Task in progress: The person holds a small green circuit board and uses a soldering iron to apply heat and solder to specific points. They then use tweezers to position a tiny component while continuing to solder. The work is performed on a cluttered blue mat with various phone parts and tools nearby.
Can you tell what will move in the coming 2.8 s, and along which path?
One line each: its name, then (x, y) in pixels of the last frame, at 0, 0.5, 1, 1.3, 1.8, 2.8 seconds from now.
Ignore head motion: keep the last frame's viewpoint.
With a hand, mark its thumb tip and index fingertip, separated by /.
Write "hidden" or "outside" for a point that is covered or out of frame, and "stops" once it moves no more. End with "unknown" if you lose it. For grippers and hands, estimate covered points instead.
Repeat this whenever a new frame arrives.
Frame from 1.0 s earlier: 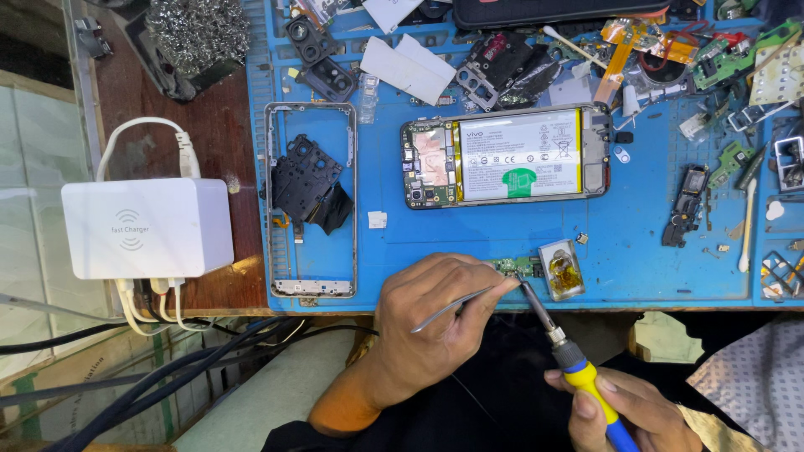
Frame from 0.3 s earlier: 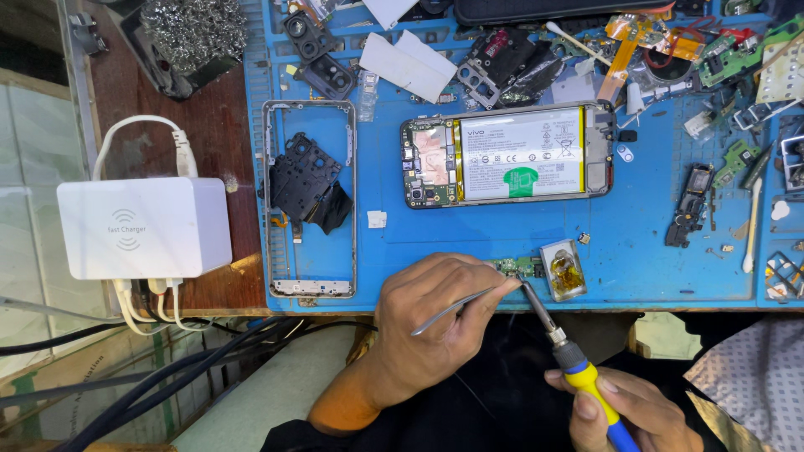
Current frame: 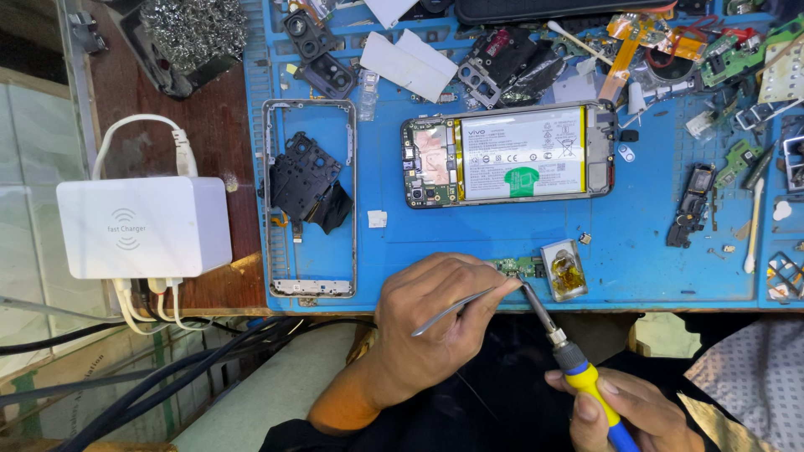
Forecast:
yellow and blue soldering iron: (578, 370) (579, 372) (579, 370) (620, 384) (649, 278) (620, 279)
small rectangular flux container: (564, 270) (564, 270) (564, 270) (564, 270) (567, 266) (642, 257)
right hand: (583, 397)/(606, 370) (587, 395)/(614, 378) (583, 398)/(607, 377) (641, 409)/(611, 375) (551, 290)/(614, 293) (534, 288)/(580, 289)

